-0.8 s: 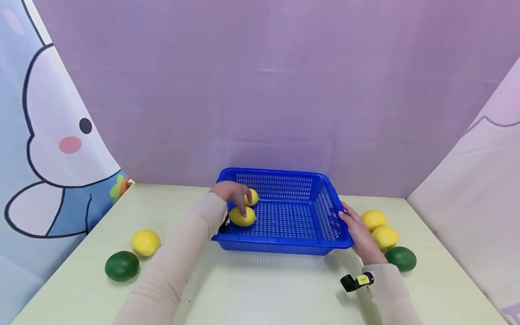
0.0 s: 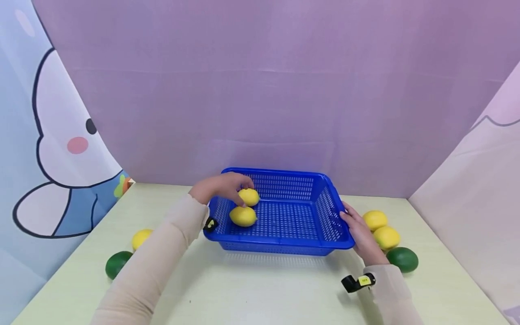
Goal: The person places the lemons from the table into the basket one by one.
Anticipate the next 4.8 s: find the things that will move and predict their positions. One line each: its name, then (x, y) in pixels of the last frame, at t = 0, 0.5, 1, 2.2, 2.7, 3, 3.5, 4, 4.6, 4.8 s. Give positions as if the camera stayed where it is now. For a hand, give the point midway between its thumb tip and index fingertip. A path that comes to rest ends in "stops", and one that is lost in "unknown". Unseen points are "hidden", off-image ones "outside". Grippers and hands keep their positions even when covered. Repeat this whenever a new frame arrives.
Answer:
yellow lemon: (145, 241) (145, 241) (145, 241) (145, 241) (145, 241) (145, 241) (149, 240) (151, 241) (153, 239) (155, 237)
left hand: (248, 198) (234, 192) (222, 189) (182, 212) (167, 225) (161, 233) (154, 243) (154, 246) (157, 245) (159, 242)

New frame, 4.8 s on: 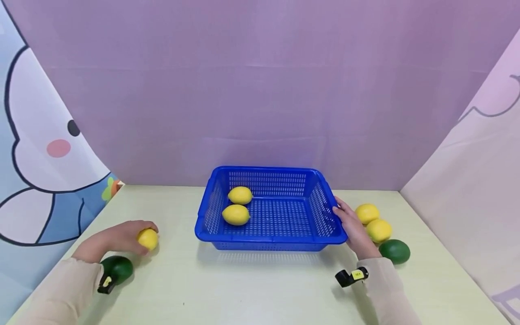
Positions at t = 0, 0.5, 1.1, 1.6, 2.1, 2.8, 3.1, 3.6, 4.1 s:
yellow lemon: (146, 239) (146, 235) (157, 222) (169, 208) (183, 197) (205, 187) (217, 183) (234, 180) (243, 181)
left hand: (150, 244) (153, 239) (166, 227) (177, 212) (191, 201) (212, 191) (223, 187) (241, 184) (248, 185)

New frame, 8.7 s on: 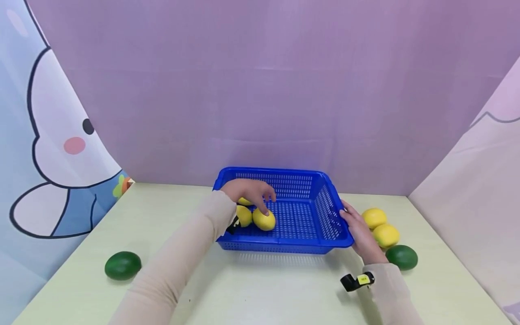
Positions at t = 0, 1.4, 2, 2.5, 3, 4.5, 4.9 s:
left hand: (271, 209) (219, 192) (194, 200) (180, 212) (164, 230) (141, 260) (138, 266)

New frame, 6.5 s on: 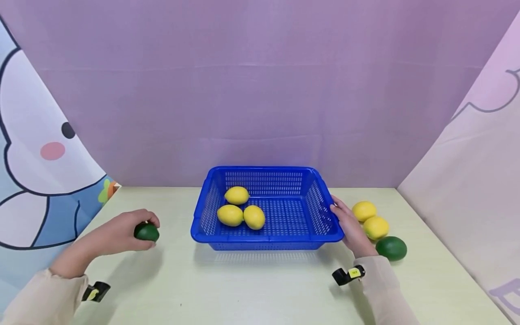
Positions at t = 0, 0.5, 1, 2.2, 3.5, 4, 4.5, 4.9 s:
dark green lemon: (145, 233) (163, 218) (183, 208) (230, 213) (234, 225) stops
left hand: (155, 238) (174, 221) (194, 209) (239, 212) (241, 229) (239, 234) (240, 234) (240, 229)

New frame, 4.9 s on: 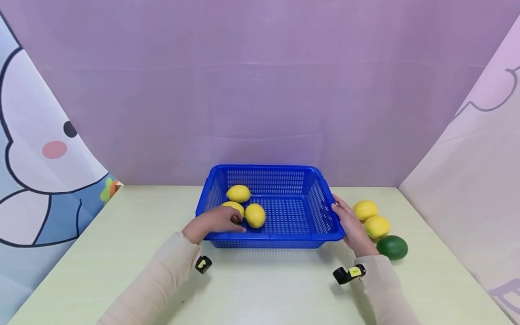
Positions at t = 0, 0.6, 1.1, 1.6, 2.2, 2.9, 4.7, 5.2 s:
left hand: (242, 228) (233, 208) (203, 182) (210, 194) stops
right hand: (333, 198) (333, 198) (334, 198) (333, 198) (333, 197) (354, 187) (391, 239) (389, 243)

